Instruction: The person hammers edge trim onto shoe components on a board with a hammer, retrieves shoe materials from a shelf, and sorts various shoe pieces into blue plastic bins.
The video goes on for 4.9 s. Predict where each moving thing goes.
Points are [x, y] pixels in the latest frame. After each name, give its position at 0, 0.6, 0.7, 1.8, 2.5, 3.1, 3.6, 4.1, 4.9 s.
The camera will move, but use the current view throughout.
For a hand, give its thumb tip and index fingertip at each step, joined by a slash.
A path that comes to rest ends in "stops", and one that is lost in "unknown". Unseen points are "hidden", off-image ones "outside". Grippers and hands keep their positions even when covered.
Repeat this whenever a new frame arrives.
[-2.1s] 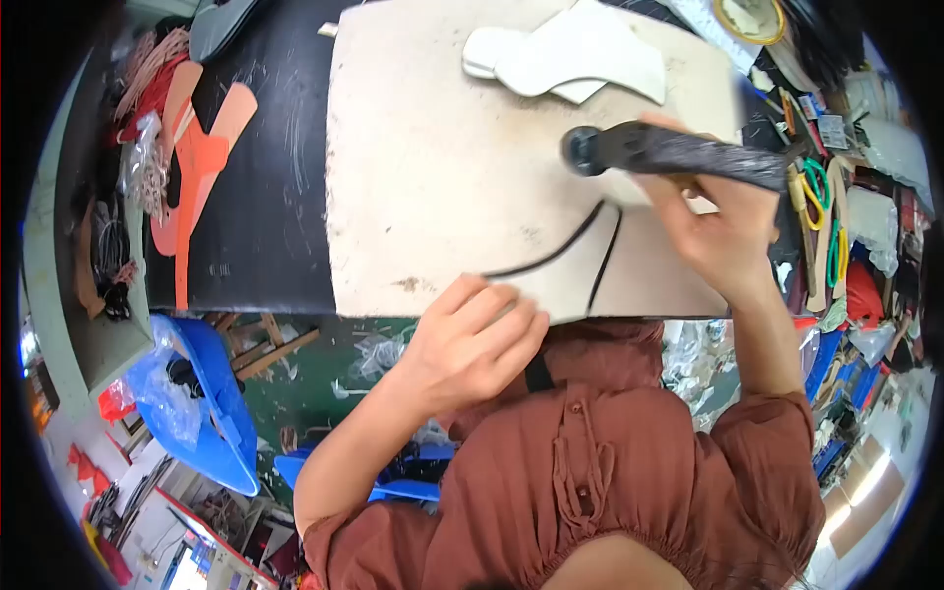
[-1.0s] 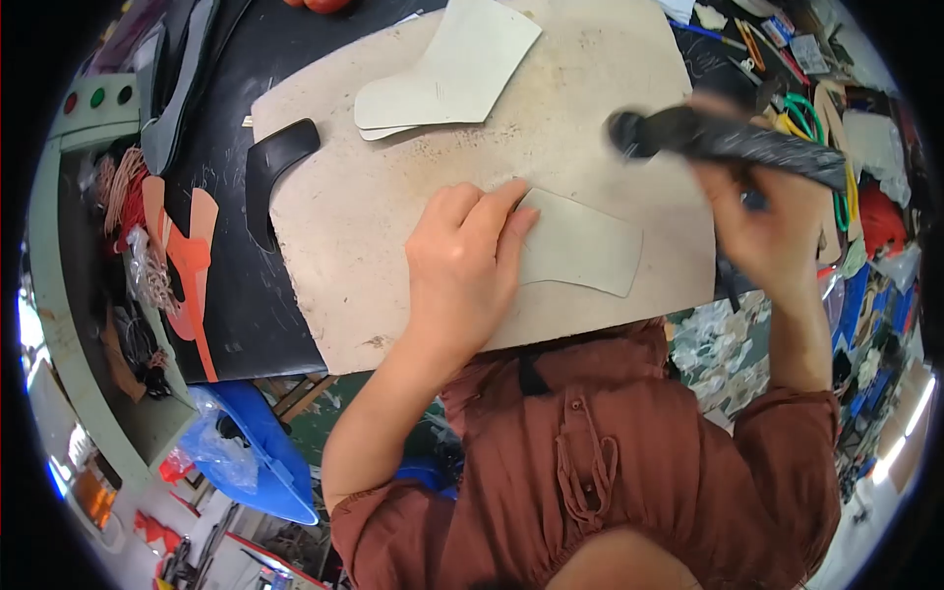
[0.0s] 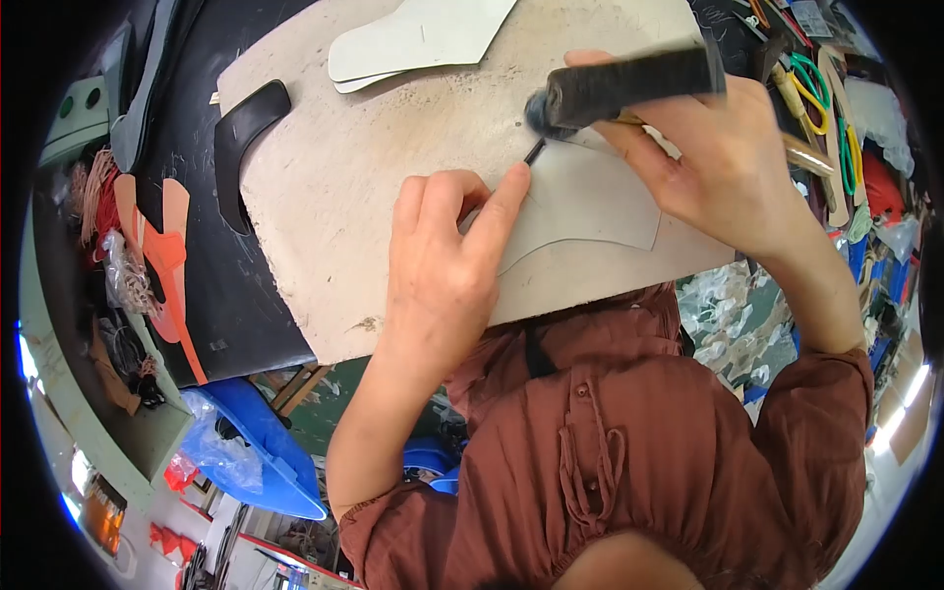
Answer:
hammer with wooden handle: [637, 84] [615, 193] [582, 160] [555, 171] [535, 203] [540, 199] [540, 234] [546, 223] [572, 141]
curved black and cream shoe piece: [568, 199] [530, 230] [531, 223] [527, 226] [543, 232] [548, 235] [552, 244] [554, 250] [536, 269]
left hand: [486, 234]/[506, 175] [464, 263]/[482, 219] [459, 270]/[477, 226] [451, 239]/[445, 230] [473, 246]/[458, 242] [480, 252]/[467, 254] [486, 263]/[468, 265] [473, 261]/[467, 264] [481, 216]/[465, 210]
right hand: [625, 119]/[576, 69] [580, 188]/[518, 147] [576, 177]/[517, 131] [552, 199]/[479, 167] [542, 199]/[454, 170] [555, 201]/[456, 176] [547, 206]/[437, 187] [555, 217]/[477, 199] [575, 163]/[496, 123]

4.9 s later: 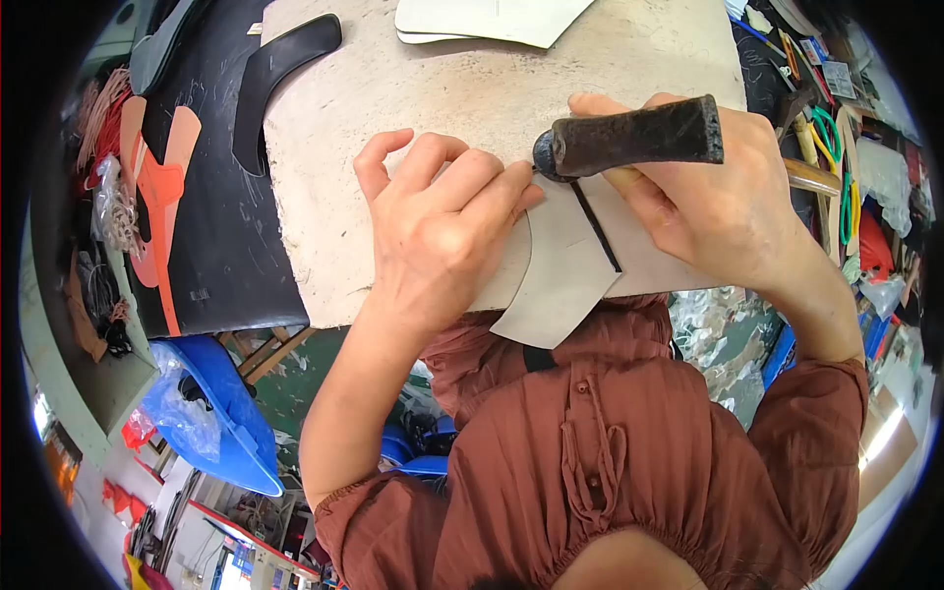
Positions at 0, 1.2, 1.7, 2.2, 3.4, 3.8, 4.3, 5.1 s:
hammer with wooden handle: [637, 139] [623, 147] [632, 201] [621, 191] [655, 144] [622, 135] [581, 175] [738, 99]
curved black and cream shoe piece: [562, 258] [555, 264] [560, 262] [554, 273] [566, 222] [553, 230] [544, 238] [278, 54]
left hand: [522, 194]/[512, 184] [529, 210]/[514, 206] [533, 223]/[519, 212] [513, 235]/[511, 223] [500, 250]/[528, 205] [465, 268]/[507, 232] [441, 288]/[470, 255] [234, 67]/[208, 59]
right hand: [630, 160]/[576, 104] [620, 162]/[564, 118] [626, 178]/[560, 124] [627, 191]/[565, 143] [643, 132]/[604, 77] [614, 174]/[570, 128] [585, 194]/[521, 152] [711, 115]/[719, 94]

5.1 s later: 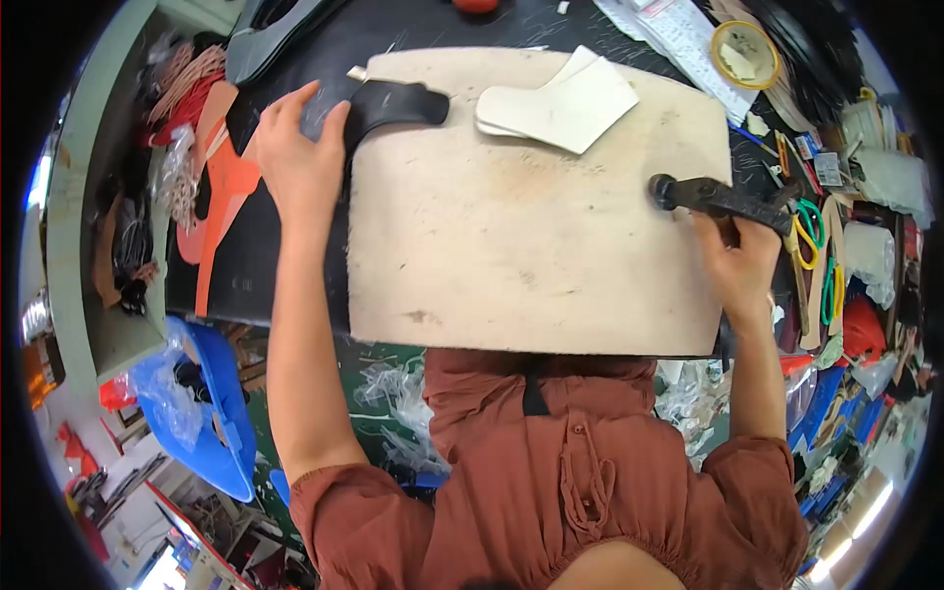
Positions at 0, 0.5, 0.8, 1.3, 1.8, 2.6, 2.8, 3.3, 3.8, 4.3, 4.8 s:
hammer with wooden handle: [718, 199] [718, 205] [766, 206] [691, 218] [662, 207] [610, 261] [592, 251] [565, 277] [553, 280] [543, 277] [546, 287]
boot-shaped black and cream shoe piece: [568, 108] [632, 98] [624, 242] [607, 266] [590, 279] [564, 293] [557, 293] [546, 306] [540, 306] stops
left hand: [344, 102]/[322, 85] [621, 83]/[626, 64] [619, 221]/[625, 202] [582, 246]/[607, 222] [556, 263]/[574, 249] [490, 296]/[517, 276] [481, 294]/[503, 282] [486, 298]/[484, 283] [485, 306]/[480, 295] [480, 301]/[471, 297] [484, 314]/[478, 310]
right hand: [696, 212]/[704, 195] [693, 210]/[703, 179] [736, 208]/[741, 190] [687, 228]/[668, 180] [652, 234]/[628, 190] [619, 267]/[582, 210] [610, 265]/[568, 210] [579, 283]/[522, 245] [565, 283]/[509, 249] [559, 280]/[501, 250] [559, 287]/[496, 256]

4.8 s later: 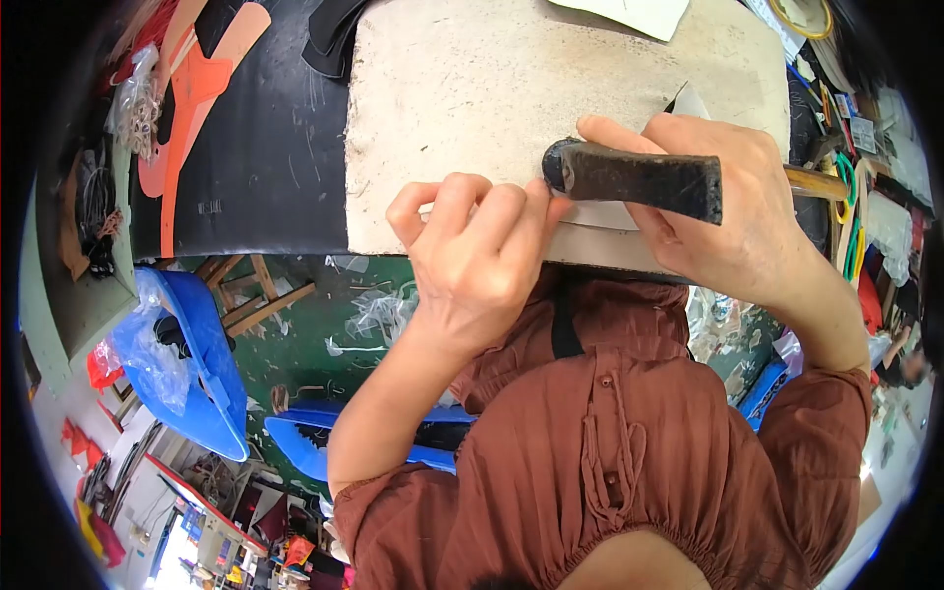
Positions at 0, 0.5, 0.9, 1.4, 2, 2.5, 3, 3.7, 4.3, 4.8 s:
hammer with wooden handle: [640, 177] [636, 180] [640, 209] [712, 141] [689, 114] [676, 116] [678, 130] [677, 142] [679, 154] [689, 161]
boot-shaped black and cream shoe piece: [608, 215] [607, 216] [595, 220] [637, 233] [630, 232] [626, 233] [628, 240] [621, 247] [622, 257] [625, 265]
left hand: [535, 215]/[533, 206] [552, 218]/[542, 198] [549, 224]/[539, 207] [578, 142]/[582, 126] [565, 152]/[568, 137] [577, 162]/[572, 154] [589, 165]/[570, 169] [579, 165]/[570, 147] [589, 184]/[586, 174] [583, 189]/[586, 179]
right hand: [646, 182]/[581, 125] [639, 177]/[578, 117] [642, 191]/[576, 123] [697, 148]/[668, 95] [676, 134]/[634, 76] [676, 133]/[626, 75] [675, 144]/[633, 81] [667, 146]/[632, 89] [683, 147]/[641, 87] [680, 150]/[647, 97]

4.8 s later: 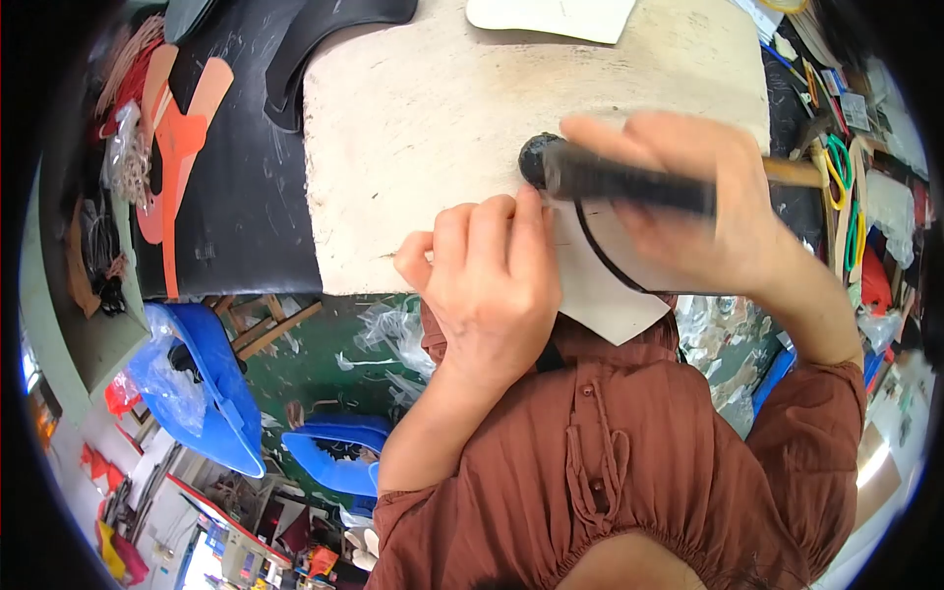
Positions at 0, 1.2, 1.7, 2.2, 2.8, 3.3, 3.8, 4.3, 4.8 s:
hammer with wooden handle: [627, 181] [652, 179] [638, 143] [631, 158] [663, 69] [761, 106] [800, 133] [740, 115] [694, 116]
boot-shaped black and cream shoe piece: [590, 283] [552, 261] [548, 253] [563, 246] [562, 198] [344, 29] stops
boot-shaped black and cream shoe piece: [558, 15] [558, 15] [558, 15] [558, 15] [558, 15] outside [644, 152] [628, 177] [605, 193]
left hand: [527, 219]/[527, 209] [498, 222]/[520, 194] [491, 230]/[503, 211] [505, 298]/[501, 256] [517, 270]/[527, 241] outside [620, 123]/[616, 101] [575, 154]/[618, 129] [535, 186]/[571, 155]
right hand: [621, 167]/[569, 121] [613, 167]/[553, 118] [602, 155]/[540, 109] [592, 166]/[513, 125] [630, 84]/[606, 32] [723, 113]/[726, 80] [769, 138]/[773, 98] [721, 130]/[696, 69] [695, 134]/[665, 66]

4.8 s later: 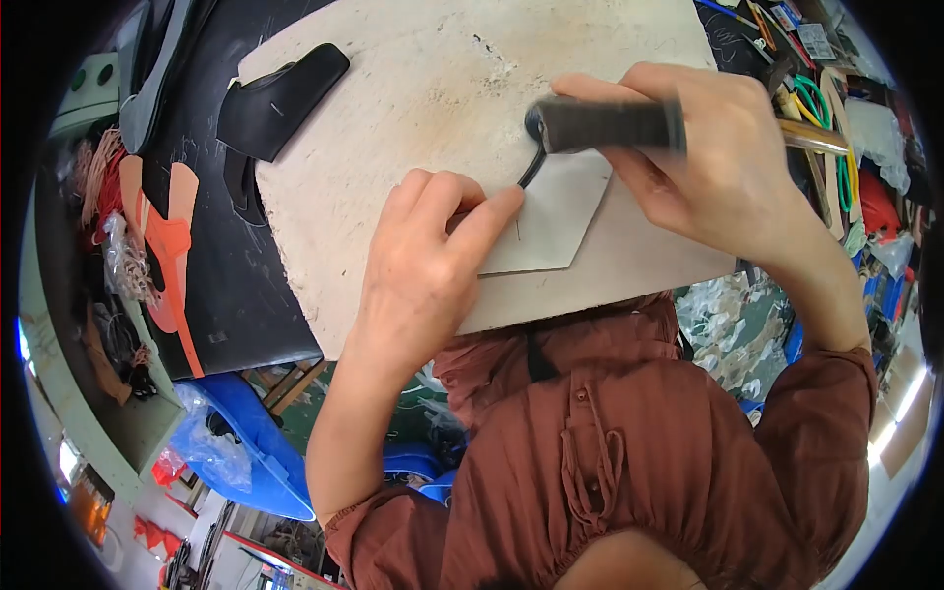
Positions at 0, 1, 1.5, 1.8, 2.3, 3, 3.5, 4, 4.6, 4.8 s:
hammer with wooden handle: [612, 125] [526, 231] [483, 212] [464, 219] [462, 222] [453, 261] [463, 254] [530, 184] [511, 175] [504, 183]
boot-shaped black and cream shoe piece: [546, 224] [502, 265] [482, 268] [478, 268] [476, 268] [475, 278] [480, 277] [513, 299] [517, 288] [511, 291]
left hand: [476, 236]/[500, 199] [420, 271]/[421, 254] [412, 273]/[398, 263] [414, 277]/[403, 271] [419, 280]/[401, 279] [428, 287]/[410, 292] [440, 292]/[418, 287] [441, 227]/[435, 216] [453, 241]/[431, 240] [434, 238]/[421, 239]
right hand: [623, 140]/[562, 84] [530, 220]/[438, 191] [503, 226]/[419, 208] [487, 226]/[406, 213] [482, 223]/[403, 218] [469, 248]/[382, 245] [487, 251]/[388, 234] [540, 189]/[466, 170] [526, 181]/[450, 157] [517, 198]/[442, 170]

